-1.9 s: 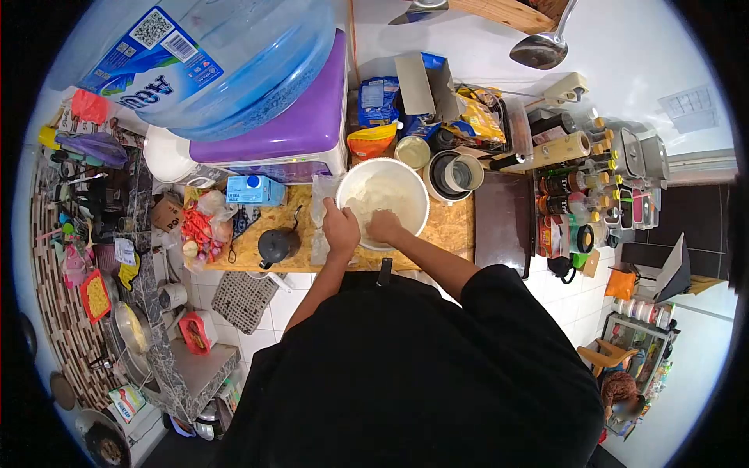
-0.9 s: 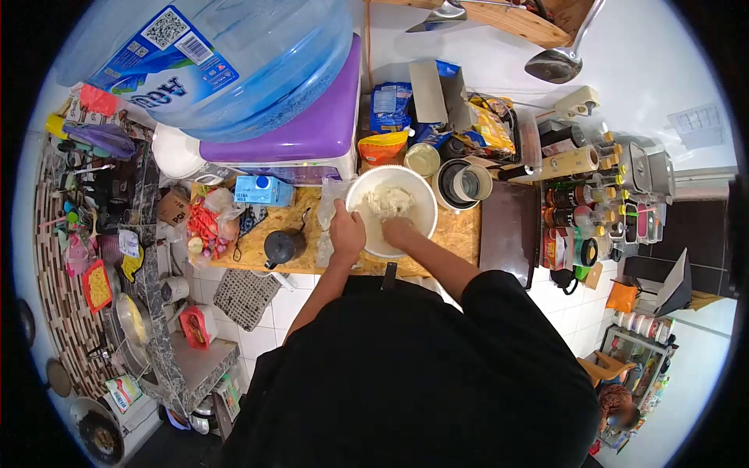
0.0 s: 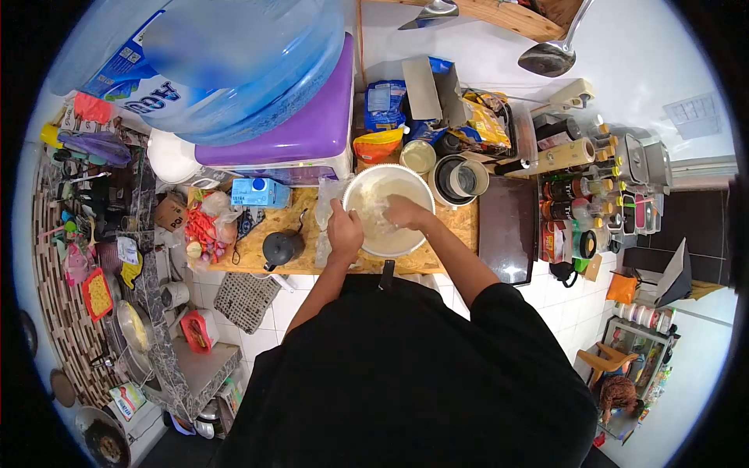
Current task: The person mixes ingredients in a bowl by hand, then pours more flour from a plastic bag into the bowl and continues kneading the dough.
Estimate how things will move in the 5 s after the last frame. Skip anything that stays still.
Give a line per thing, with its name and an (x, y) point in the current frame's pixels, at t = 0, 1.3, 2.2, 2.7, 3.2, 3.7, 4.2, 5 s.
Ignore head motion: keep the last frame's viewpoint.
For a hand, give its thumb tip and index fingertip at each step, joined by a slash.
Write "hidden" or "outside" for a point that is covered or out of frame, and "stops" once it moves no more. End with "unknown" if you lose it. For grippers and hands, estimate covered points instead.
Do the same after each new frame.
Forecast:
pale sticky dough: (378, 214) (379, 213) (375, 207) (382, 205) (380, 202) (383, 215) (369, 202) (380, 198)
right hand: (381, 220)/(382, 213) (381, 216)/(384, 211) (381, 219)/(382, 217) (388, 201)/(390, 195) (389, 204)/(390, 199) (380, 236)/(383, 234) (369, 191)/(361, 193) (391, 200)/(400, 190)

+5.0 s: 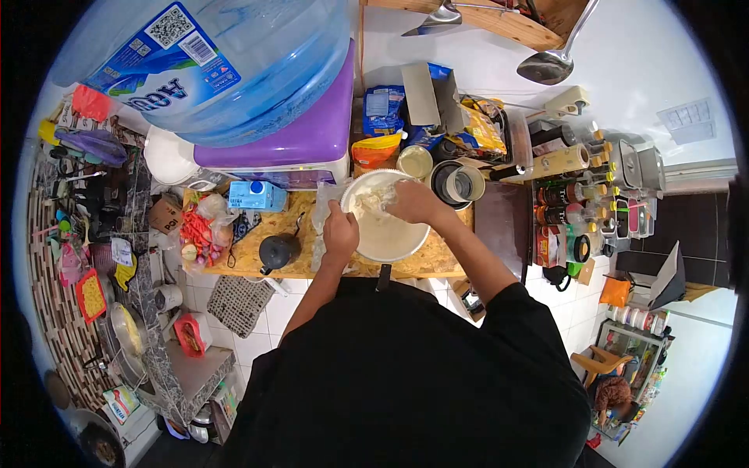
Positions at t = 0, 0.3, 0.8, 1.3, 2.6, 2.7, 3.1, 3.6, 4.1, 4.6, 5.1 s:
pale sticky dough: (378, 202) (380, 206) (378, 217) (376, 203) (380, 221) (372, 219) (371, 221) (373, 221) (373, 215) (374, 213) (377, 210)
right hand: (389, 205)/(397, 195) (378, 230)/(381, 226) (368, 226)/(376, 230) (365, 216)/(371, 214) (375, 231)/(381, 231) (367, 233)/(372, 233) (362, 237)/(368, 235) (368, 225)/(374, 221) (369, 219)/(378, 217) (371, 222)/(375, 206) (371, 215)/(381, 201)

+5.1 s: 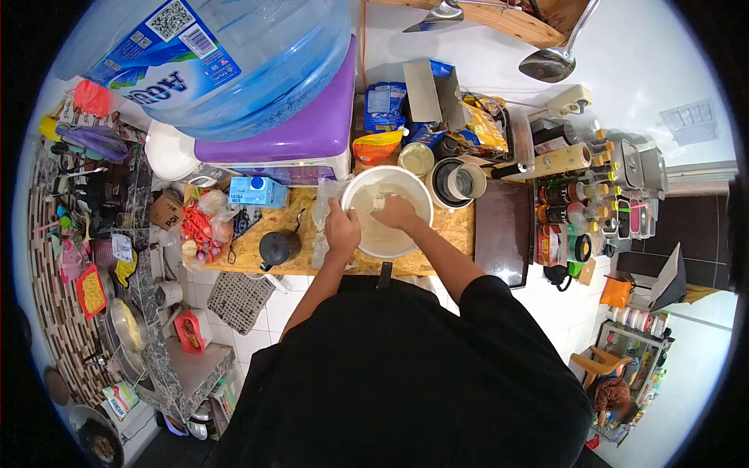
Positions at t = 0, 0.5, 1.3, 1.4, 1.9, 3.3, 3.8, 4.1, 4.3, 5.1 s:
right hand: (372, 211)/(382, 198) (377, 217)/(381, 211) (370, 210)/(375, 206) (368, 216)/(375, 211) (372, 213)/(377, 209) (374, 225)/(374, 219) (373, 208)/(378, 204) (372, 197)/(373, 198) (369, 204)/(375, 200) (380, 192)/(375, 190)

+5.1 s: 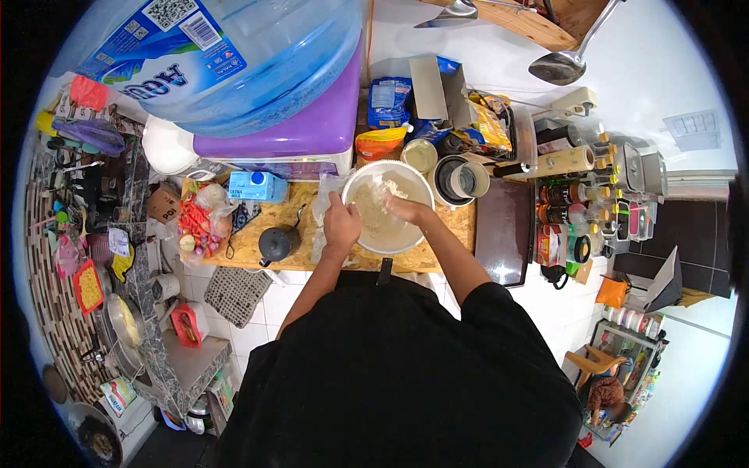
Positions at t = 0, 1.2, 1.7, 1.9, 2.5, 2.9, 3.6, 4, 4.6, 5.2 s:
left hand: (349, 202)/(338, 195) (350, 202)/(339, 195) (361, 204)/(340, 194) (361, 204)/(338, 192) (372, 213)/(358, 184) (370, 204)/(354, 174) (368, 203)/(341, 172) (367, 207)/(338, 176) (347, 201)/(336, 185) (348, 201)/(337, 183)
right hand: (383, 189)/(377, 186) (365, 222)/(377, 217) (375, 238)/(383, 223) (381, 234)/(388, 220) (384, 238)/(387, 226) (390, 241)/(394, 231) (378, 200)/(368, 195) (378, 197)/(373, 194) (366, 219)/(369, 217) (371, 210)/(381, 205)

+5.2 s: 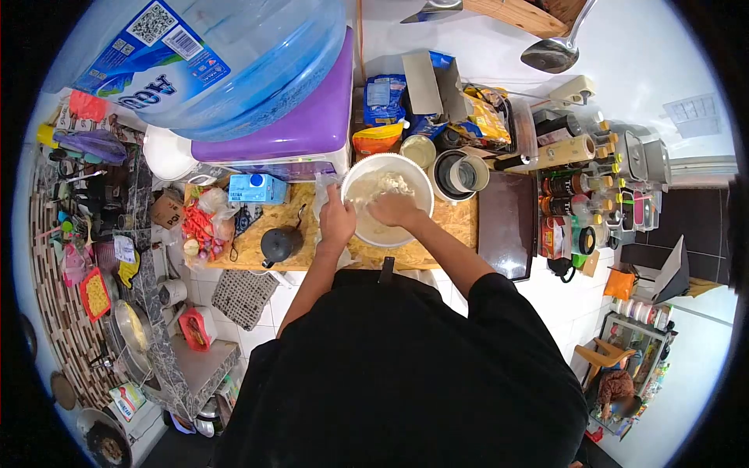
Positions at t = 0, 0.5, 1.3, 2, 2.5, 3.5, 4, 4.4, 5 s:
pale sticky dough: (387, 191) (373, 190) (382, 201) (373, 208) (375, 194) (379, 190) (380, 188) (387, 190) (387, 193)
left hand: (348, 199)/(335, 182) (347, 198)/(343, 182) (346, 199)/(341, 183) (347, 199)/(341, 183) (347, 199)/(340, 183) (349, 200)/(342, 186) (359, 207)/(343, 182) (391, 215)/(390, 186) (386, 211)/(388, 204)
right hand: (371, 207)/(381, 202) (372, 204)/(374, 203) (378, 222)/(384, 222) (365, 204)/(361, 203) (375, 182)/(367, 189) (374, 197)/(371, 198) (384, 179)/(376, 182) (400, 172)/(376, 179) (416, 164)/(375, 170)

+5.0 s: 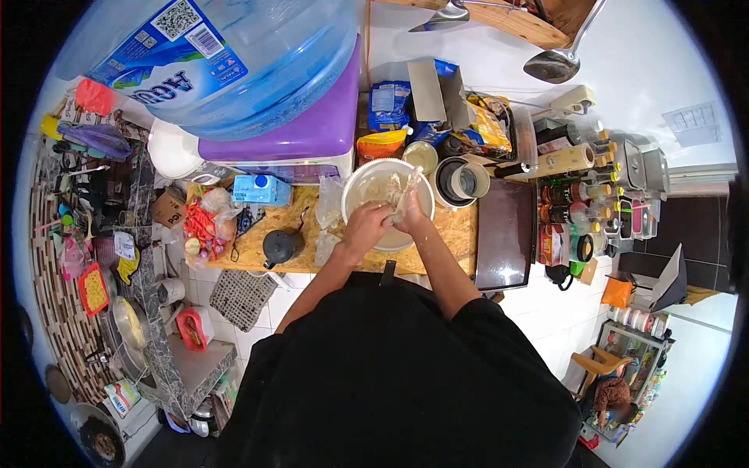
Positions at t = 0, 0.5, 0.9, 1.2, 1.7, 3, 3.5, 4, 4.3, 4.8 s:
left hand: (388, 216)/(390, 208) (375, 206)/(373, 203) (368, 201)/(366, 199) (370, 200)/(370, 197) (377, 204)/(369, 185) (391, 208)/(391, 205) (388, 206)/(383, 207) (386, 201)/(386, 200) (381, 201)/(374, 186) (391, 210)/(393, 191)
right hand: (418, 170)/(378, 175) (436, 163)/(388, 168) (442, 161)/(394, 171) (385, 204)/(380, 192) (387, 218)/(393, 207) unknown

